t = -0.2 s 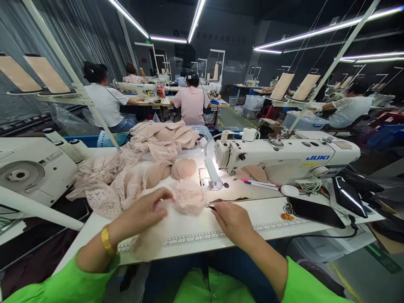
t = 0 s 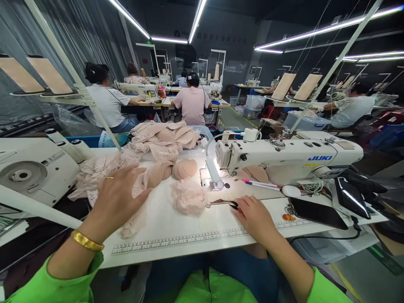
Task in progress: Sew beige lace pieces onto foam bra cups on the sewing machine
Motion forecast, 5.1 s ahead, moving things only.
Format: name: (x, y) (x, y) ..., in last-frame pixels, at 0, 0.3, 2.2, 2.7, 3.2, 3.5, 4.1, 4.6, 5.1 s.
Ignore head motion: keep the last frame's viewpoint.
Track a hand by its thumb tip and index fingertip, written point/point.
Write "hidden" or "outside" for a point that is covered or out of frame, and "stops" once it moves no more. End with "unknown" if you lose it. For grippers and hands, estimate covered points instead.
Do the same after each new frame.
beige lace piece: (189, 198) (205, 214) (196, 219) (197, 218) (197, 217) (198, 223) (199, 223) (195, 186) (185, 183)
beige lace piece: (133, 219) (127, 190) stops
beige foam bra cup: hidden hidden (161, 170) (158, 173) (155, 176) (187, 202) (199, 212) (202, 194) (208, 195)
orange thread snips: (234, 205) (253, 206) stops
left hand: (153, 192)/(151, 176) (201, 208)/(200, 213) (162, 174)/(155, 165) unknown
right hand: (233, 207)/(233, 204) (212, 218)/(213, 197) (210, 200)/(209, 200) (210, 200)/(209, 200) (210, 200)/(209, 199) (211, 194)/(209, 197) (212, 201)/(206, 198) (211, 198)/(209, 206) (221, 193)/(215, 201)

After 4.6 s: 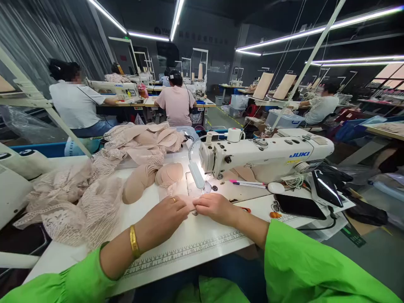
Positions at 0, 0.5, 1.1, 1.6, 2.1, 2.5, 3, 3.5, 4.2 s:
beige lace piece: (180, 195) (168, 193) (168, 193) (171, 191) (172, 188) (172, 186) (174, 194) (177, 224) (182, 225)
beige foam bra cup: (187, 203) (195, 202) (196, 202) (199, 200) (199, 197) (199, 196) (190, 198) (188, 231) (195, 226)
left hand: (182, 213)/(185, 217) (193, 201)/(191, 209) (195, 201)/(199, 200) (199, 196)/(202, 197) (200, 193)/(202, 195) (200, 189)/(199, 192) (196, 217)/(199, 212) (175, 213)/(176, 209) (182, 211)/(186, 206)
right hand: (198, 206)/(196, 215) (209, 199)/(203, 208) (209, 199)/(204, 205) (211, 196)/(205, 199) (213, 193)/(210, 199) (212, 193)/(208, 196) (196, 201)/(197, 193) (198, 237)/(199, 214) (204, 229)/(206, 210)

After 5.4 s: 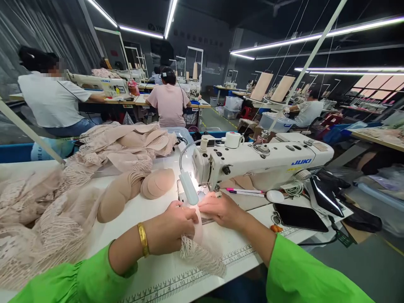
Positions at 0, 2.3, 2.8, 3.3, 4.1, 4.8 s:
beige lace piece: (202, 248) (196, 222) (201, 219) (204, 214) (198, 212) (203, 209)
beige foam bra cup: (203, 231) (195, 213) (200, 211) (202, 207) (198, 209) (203, 206)
left hand: (176, 237)/(185, 245) (181, 213)/(188, 217) (192, 208)/(191, 216) (190, 206)/(192, 217) (193, 211)/(196, 217) (184, 213)/(190, 211)
right hand: (205, 208)/(200, 214) (210, 216)/(204, 223) (215, 206)/(208, 208) (215, 200)/(207, 199) (197, 230)/(199, 212) (215, 202)/(201, 196)

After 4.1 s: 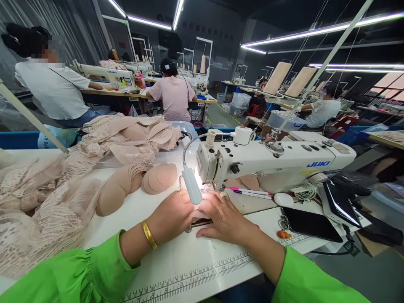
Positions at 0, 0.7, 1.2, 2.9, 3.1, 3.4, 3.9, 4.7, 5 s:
beige lace piece: (199, 210) (205, 207) (204, 208) (204, 207) (202, 205) (202, 205) (195, 201) (185, 185) (185, 185)
beige lace piece: (60, 221) (60, 221) (60, 221) (60, 221) (60, 221) (60, 221) (60, 221) (60, 221) (90, 296)
beige foam bra cup: (199, 207) (205, 204) (204, 206) (204, 205) (202, 203) (202, 203) (195, 200) (185, 185) (185, 185)
left hand: (195, 209)/(197, 215) (185, 210)/(191, 209) (186, 206)/(191, 215) (188, 205)/(192, 213) (198, 218)/(199, 220) (197, 213)/(197, 220) unknown
right hand: (198, 228)/(200, 211) (218, 200)/(203, 194) (216, 203)/(205, 204) (216, 199)/(211, 203) (216, 210)/(211, 218) (216, 210)/(214, 219) (212, 206)/(204, 209) (208, 211)/(202, 211) (184, 254)/(168, 244)

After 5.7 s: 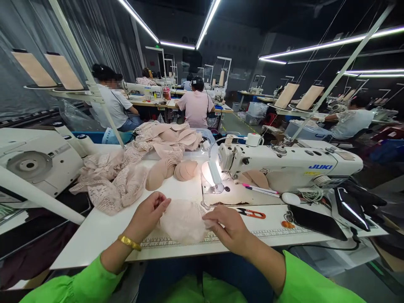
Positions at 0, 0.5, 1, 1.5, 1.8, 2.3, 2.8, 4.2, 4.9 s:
beige lace piece: (183, 221) (193, 213) (203, 222) (201, 233) (202, 188) (191, 183) (190, 182) (193, 175) (189, 188)
beige foam bra cup: (187, 169) (185, 168) (189, 204) (194, 222) (200, 192) (208, 198) (210, 199) (210, 193) (201, 197)
left hand: (172, 197)/(167, 202) (191, 169)/(196, 165) (186, 201)/(179, 202) (201, 221)/(201, 203) (191, 193)/(189, 200) (206, 193)/(206, 199) (209, 192)/(211, 196) (211, 184)/(214, 188) (191, 203)/(201, 195)
right hand: (207, 220)/(202, 219) (205, 195)/(207, 203) (211, 190)/(208, 200) (208, 210)/(206, 213) (216, 197)/(209, 199) (221, 193)/(215, 196) (223, 194)/(215, 195) (228, 193)/(221, 195) (206, 200)/(206, 192)

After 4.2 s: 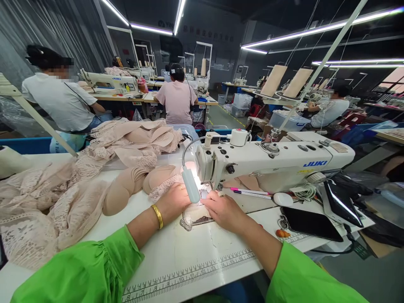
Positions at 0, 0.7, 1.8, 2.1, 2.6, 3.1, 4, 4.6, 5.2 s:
beige lace piece: (167, 190) (158, 214) (172, 250) (173, 258) (169, 256) (180, 250) (202, 250) (213, 242) (210, 240)
beige foam bra cup: (194, 205) (177, 221) (171, 285) (174, 288) (180, 285) (186, 267) (201, 229) (208, 223) (206, 221)
left hand: (193, 197)/(197, 200) (164, 232)/(176, 220) (155, 256)/(164, 247) (165, 260)/(174, 247) (168, 264)/(175, 241) (176, 248)/(182, 236) (186, 237)/(196, 247) (194, 231)/(210, 237) (193, 229)/(207, 238)
right hand: (214, 206)/(206, 209) (182, 229)/(185, 213) (187, 281)/(183, 264) (189, 285)/(186, 266) (193, 278)/(193, 247) (215, 242)/(212, 227) (206, 211)/(200, 218) (214, 203)/(209, 211) (217, 205)/(211, 213)

